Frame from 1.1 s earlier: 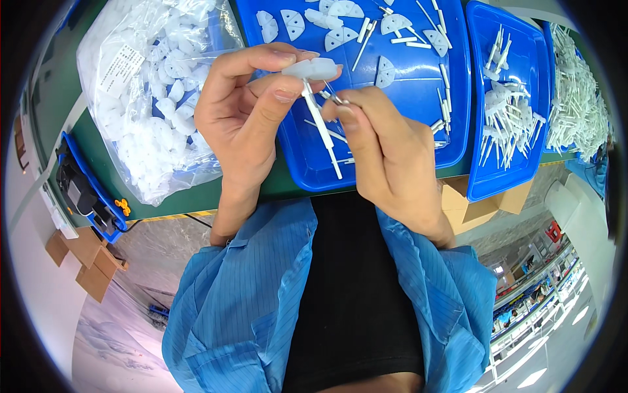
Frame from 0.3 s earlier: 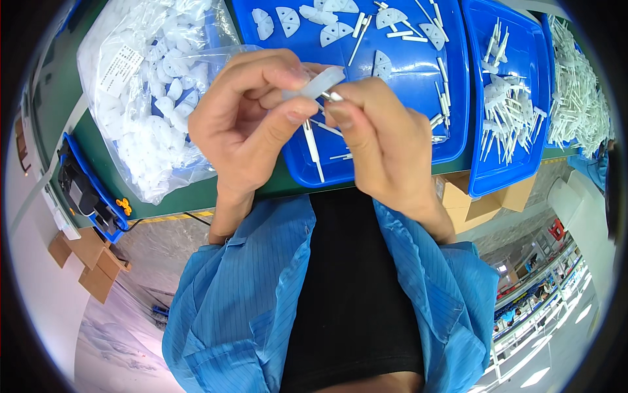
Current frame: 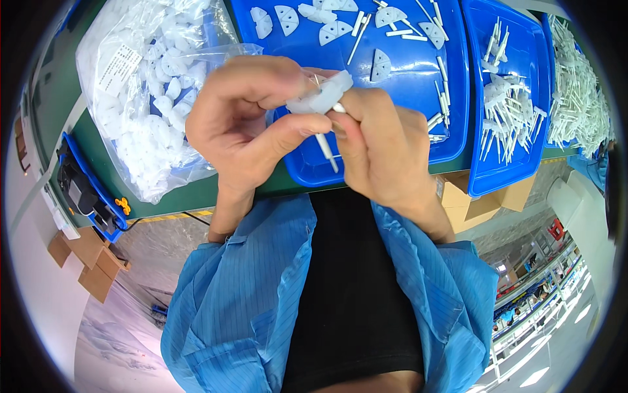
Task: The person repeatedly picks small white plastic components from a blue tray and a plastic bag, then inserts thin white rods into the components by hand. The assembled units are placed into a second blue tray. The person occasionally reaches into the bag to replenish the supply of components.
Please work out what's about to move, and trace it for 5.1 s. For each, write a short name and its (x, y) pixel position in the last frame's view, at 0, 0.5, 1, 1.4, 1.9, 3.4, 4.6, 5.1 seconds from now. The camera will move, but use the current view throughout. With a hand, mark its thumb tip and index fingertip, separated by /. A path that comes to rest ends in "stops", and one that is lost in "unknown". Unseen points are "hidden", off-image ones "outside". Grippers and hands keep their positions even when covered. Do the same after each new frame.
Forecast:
white semicircular plastic plate: (322, 95) (320, 80) (268, 45) (281, 42) (291, 41) (322, 82) (330, 97) (321, 92)
thin white rod: (326, 149) (300, 125) (279, 106) (281, 106) (286, 108) (307, 133) hidden hidden
thin white rod: (339, 107) (313, 102) (288, 98) (304, 87) (307, 99) (314, 138) hidden hidden
thin white rod: hidden hidden (305, 81) (315, 80) (328, 79) (332, 89) hidden hidden
left hand: (321, 121)/(294, 68) (321, 107)/(299, 73) (249, 59)/(243, 43) (242, 50)/(259, 41) (256, 57)/(267, 38) (315, 101)/(298, 73) (344, 116)/(313, 88) (332, 106)/(305, 70)
right hand: (318, 119)/(334, 108) (333, 104)/(333, 91) (337, 75)/(345, 81) (342, 92)/(354, 81) (328, 97)/(331, 81) (321, 104)/(334, 98) (347, 87)/(327, 91) (353, 79)/(329, 84)

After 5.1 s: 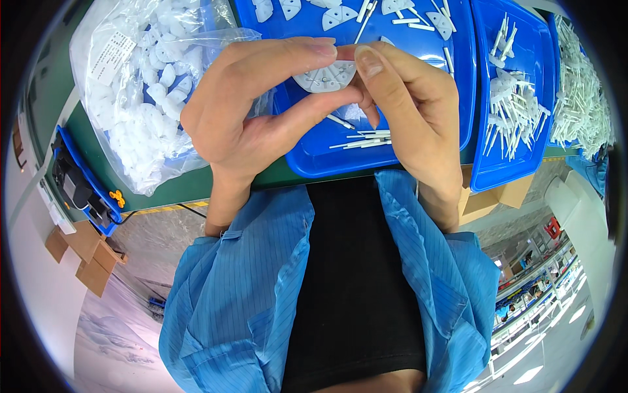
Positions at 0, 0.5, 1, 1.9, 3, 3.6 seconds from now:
white semicircular plastic plate: (262, 8) (262, 8) (262, 8) (262, 8) (290, 45) (315, 40)
thin white rod: (311, 88) (311, 88) (311, 88) (311, 88) (363, 72) (377, 83)
left hand: (337, 93)/(310, 51) (342, 96)/(310, 59) (354, 113)/(275, 24) (213, 42)/outside (297, 42)/outside (311, 52)/outside
right hand: (362, 62)/(334, 68) (365, 74)/(337, 58) (324, 111)/(332, 89) (376, 110)/(382, 89) (367, 89)/(359, 68) (353, 90)/(357, 65)

